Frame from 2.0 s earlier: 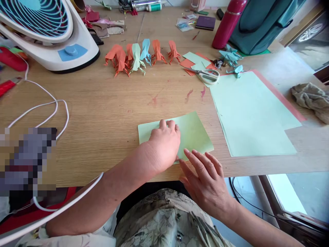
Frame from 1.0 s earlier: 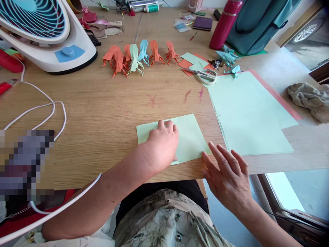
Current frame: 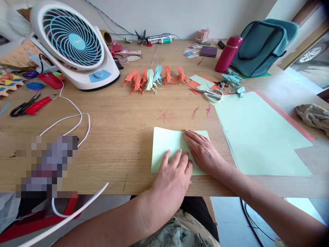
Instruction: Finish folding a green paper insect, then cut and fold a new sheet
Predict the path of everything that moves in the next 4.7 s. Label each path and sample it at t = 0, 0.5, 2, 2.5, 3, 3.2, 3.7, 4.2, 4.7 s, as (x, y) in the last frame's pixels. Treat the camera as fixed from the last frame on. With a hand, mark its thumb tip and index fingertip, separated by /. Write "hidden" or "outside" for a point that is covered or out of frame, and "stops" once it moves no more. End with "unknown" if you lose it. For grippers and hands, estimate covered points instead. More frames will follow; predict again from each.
folded light green paper sheet: (179, 149) (182, 152) (182, 153) (183, 154) (182, 154) (183, 154) (183, 149) (185, 145) (185, 139)
left hand: (190, 176)/(190, 161) (199, 206)/(199, 169) (166, 205)/(158, 170) (162, 203)/(155, 170) (174, 140)/(170, 130) (179, 136)/(174, 130) (178, 133)/(173, 130) (176, 123)/(175, 119) (172, 117)/(171, 117)
right hand: (191, 147)/(183, 137) (188, 149)/(183, 139) (187, 150)/(182, 139) (187, 150)/(183, 139) (187, 149)/(184, 138) (189, 147)/(186, 136) (188, 141)/(185, 129) (196, 129)/(197, 133) (199, 125)/(200, 130)

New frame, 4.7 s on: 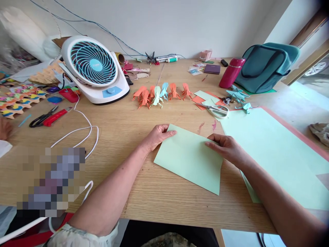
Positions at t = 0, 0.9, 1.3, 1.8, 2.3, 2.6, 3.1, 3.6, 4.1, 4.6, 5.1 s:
folded light green paper sheet: (191, 157) (193, 143) (187, 126) (195, 117) (196, 112) (202, 119) (200, 116) (197, 123) (198, 128) (194, 133) (201, 127)
left hand: (179, 134)/(177, 133) (175, 127)/(173, 129) (167, 119)/(165, 121) (178, 130)/(174, 127) (180, 131)/(173, 129) (189, 137)/(182, 134) (190, 137)/(183, 136) (184, 133)/(178, 131) (185, 134)/(181, 131) (197, 140)/(190, 136) (181, 128)/(174, 126)
right hand: (206, 143)/(207, 147) (211, 138)/(207, 138) (206, 143)/(211, 149) (212, 135)/(213, 143) (213, 135)/(213, 142) (204, 139)/(205, 146) (212, 134)/(215, 142) (220, 131)/(222, 137) (211, 135)/(212, 142) (202, 140)/(204, 147) (212, 135)/(210, 142)

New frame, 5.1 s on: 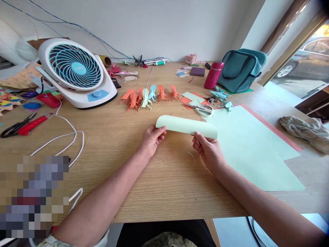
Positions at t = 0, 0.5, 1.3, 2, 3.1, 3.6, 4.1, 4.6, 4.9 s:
folded light green paper sheet: (186, 126) (180, 123) (176, 144) (170, 159) (156, 127) (164, 120) (154, 114) (145, 113) (144, 112)
white-handled scissors: (202, 109) (202, 109) (202, 109) (202, 109) (193, 118) (192, 123) (191, 128) (174, 142) (173, 142)
left hand: (168, 128)/(162, 126) (161, 124)/(157, 122) (156, 123)/(161, 121) (166, 147)/(172, 142) (146, 119)/(149, 118) (155, 124)/(158, 121) (151, 120)/(151, 118) (140, 117)/(139, 115) (139, 117)/(138, 115)
right hand: (196, 132)/(195, 139) (206, 126)/(201, 135) (210, 130)/(210, 145) (203, 133)/(203, 144) (190, 121)/(191, 126) (183, 133)/(190, 132) (186, 134)/(184, 132) (183, 142)/(172, 156) (183, 142)/(173, 157)

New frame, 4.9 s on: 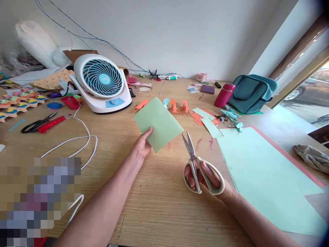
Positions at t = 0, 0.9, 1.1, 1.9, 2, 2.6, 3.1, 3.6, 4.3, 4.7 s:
folded light green paper sheet: (158, 124) (159, 124) (160, 125) (163, 126) (163, 126) (160, 125) (164, 127) (163, 126) (167, 130) (167, 130)
left hand: (153, 128)/(152, 126) (154, 128)/(152, 126) (156, 128)/(154, 127) (159, 131)/(157, 128) (159, 131)/(157, 129) (158, 130)/(157, 128) (161, 133)/(160, 131) (161, 133)/(160, 131) (164, 135)/(163, 132) (164, 135)/(163, 132)

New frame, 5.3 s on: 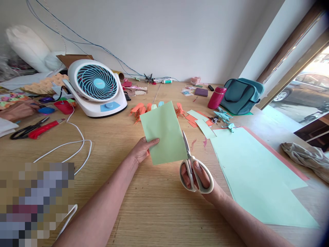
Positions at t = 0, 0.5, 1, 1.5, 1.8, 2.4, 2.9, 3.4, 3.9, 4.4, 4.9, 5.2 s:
folded light green paper sheet: (164, 134) (164, 134) (164, 134) (165, 135) (165, 135) (166, 136) (168, 139) (169, 138) (171, 141) (172, 141) (172, 142) (173, 143)
white-handled scissors: (192, 164) (192, 163) (192, 163) (192, 162) (193, 163) (193, 162) (194, 161) (194, 161) (196, 160) (197, 159) stops
left hand: (161, 140)/(161, 136) (161, 140)/(162, 136) (161, 140)/(161, 136) (162, 141)/(163, 137) (162, 141)/(163, 137) (164, 142)/(164, 137) (166, 144)/(166, 139) (165, 144)/(166, 139) (168, 146)/(169, 141) (168, 146)/(169, 141) (169, 147)/(170, 142) (170, 147)/(172, 142)
right hand: (193, 161)/(182, 174) (193, 160)/(183, 172) (193, 161)/(186, 175) (193, 159)/(182, 171) (194, 159)/(184, 172) (195, 158)/(182, 171) (196, 159)/(187, 174) (197, 159)/(191, 177) (198, 158)/(192, 181) (198, 158)/(195, 180) (197, 158)/(193, 177) (199, 157)/(194, 176)

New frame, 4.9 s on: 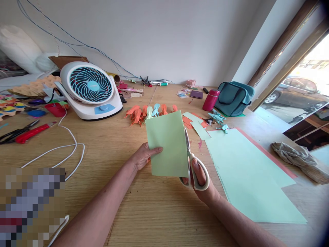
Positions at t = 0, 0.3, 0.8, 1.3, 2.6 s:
folded light green paper sheet: (168, 144) (169, 145) (169, 145) (171, 147) (173, 150)
white-handled scissors: (192, 161) (193, 159) (193, 159) (194, 158) (197, 156)
left hand: (164, 149)/(166, 144) (165, 150)/(167, 145) (164, 149)/(167, 144) (166, 151)/(168, 146) (168, 154)/(171, 148)
right hand: (192, 160)/(188, 178) (193, 159)/(189, 177) (192, 159)/(189, 178) (193, 157)/(190, 172) (196, 156)/(193, 173)

